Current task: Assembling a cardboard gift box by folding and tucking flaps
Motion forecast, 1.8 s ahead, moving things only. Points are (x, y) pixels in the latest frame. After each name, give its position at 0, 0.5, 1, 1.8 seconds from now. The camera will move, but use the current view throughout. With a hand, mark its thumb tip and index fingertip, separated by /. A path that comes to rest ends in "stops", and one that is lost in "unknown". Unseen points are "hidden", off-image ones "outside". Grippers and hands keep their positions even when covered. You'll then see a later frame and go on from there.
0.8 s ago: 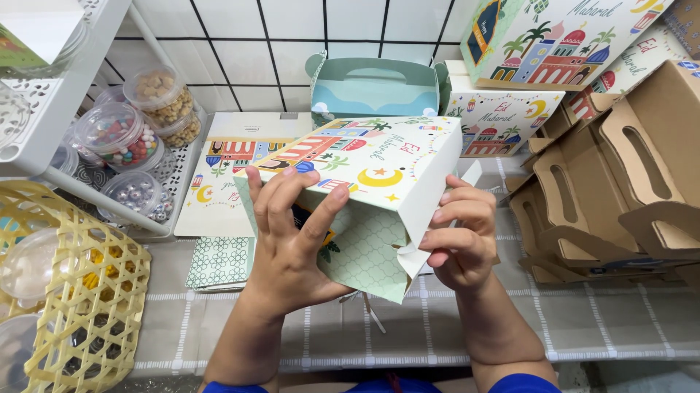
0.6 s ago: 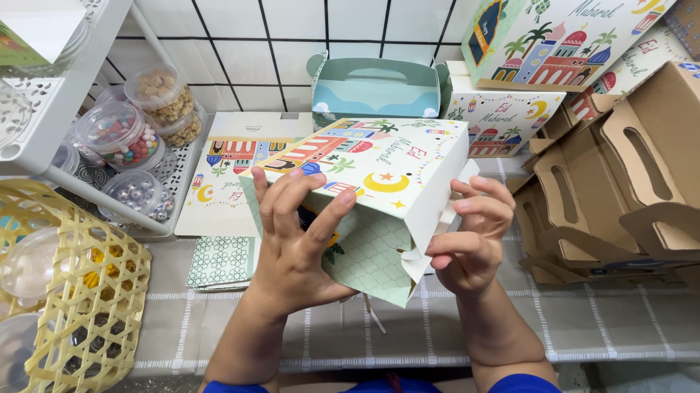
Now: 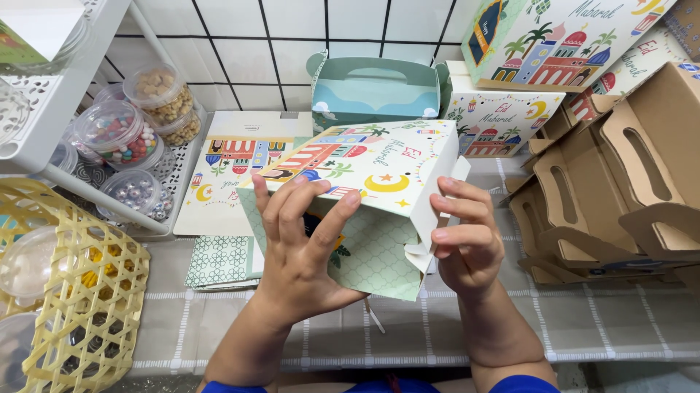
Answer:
Eid Mubarak printed gift box with green lining: (363, 202) (371, 228) (375, 226) (360, 203)
left hand: (388, 296)/(354, 196) (392, 285)/(364, 193) (391, 273)/(364, 176) (386, 260)/(377, 205)
right hand: (441, 247)/(436, 237) (453, 258)/(445, 223) (446, 236)/(435, 217) (416, 208)/(415, 207)

